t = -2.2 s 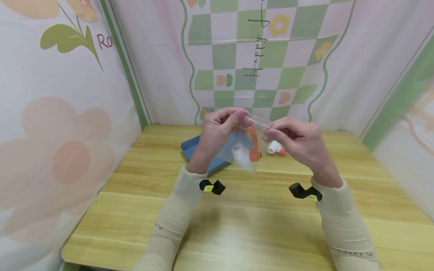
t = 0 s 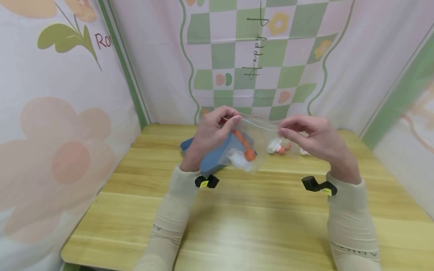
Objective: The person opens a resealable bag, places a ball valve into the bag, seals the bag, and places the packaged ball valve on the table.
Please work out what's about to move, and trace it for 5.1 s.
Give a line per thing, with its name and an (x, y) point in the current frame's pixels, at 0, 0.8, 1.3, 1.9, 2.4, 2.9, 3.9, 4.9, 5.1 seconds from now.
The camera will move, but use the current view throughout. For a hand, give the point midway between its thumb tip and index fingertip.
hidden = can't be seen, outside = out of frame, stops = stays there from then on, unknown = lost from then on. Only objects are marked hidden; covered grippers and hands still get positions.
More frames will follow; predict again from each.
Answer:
clear resealable plastic bag: (250, 145) (257, 153) (258, 154) (262, 154) (259, 156) (259, 156) (256, 145) (272, 148) (272, 148)
white ball valve with orange handle: (242, 156) (253, 164) (254, 167) (261, 167) (253, 169) (254, 169) (248, 157) (273, 160) (274, 160)
left hand: (250, 119) (267, 132) (269, 133) (271, 137) (271, 139) (270, 137) (253, 120) (255, 136) (254, 137)
right hand: (290, 134) (280, 139) (278, 142) (280, 142) (280, 144) (281, 146) (294, 139) (303, 128) (302, 128)

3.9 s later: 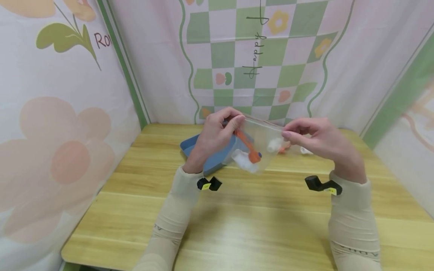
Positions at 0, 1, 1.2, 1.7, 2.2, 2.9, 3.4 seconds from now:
clear resealable plastic bag: (256, 145) (271, 148) (271, 148) (274, 148) (271, 148) stops
white ball valve with orange handle: (248, 157) (273, 160) (273, 160) (277, 161) (273, 161) stops
left hand: (253, 120) (254, 136) (254, 137) (259, 138) (257, 140) (259, 139) (263, 138)
right hand: (293, 138) (302, 128) stops

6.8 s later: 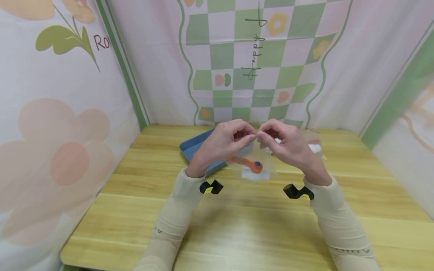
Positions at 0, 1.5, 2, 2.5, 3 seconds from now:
clear resealable plastic bag: (252, 158) (281, 169) (287, 179) (291, 172) (291, 173)
white ball valve with orange handle: (254, 170) (282, 180) (288, 189) (290, 182) (291, 178)
left hand: (265, 139) (275, 158) (279, 162) (284, 152) (280, 152)
right hand: (267, 138) (303, 151) (311, 158) (312, 150) (312, 158)

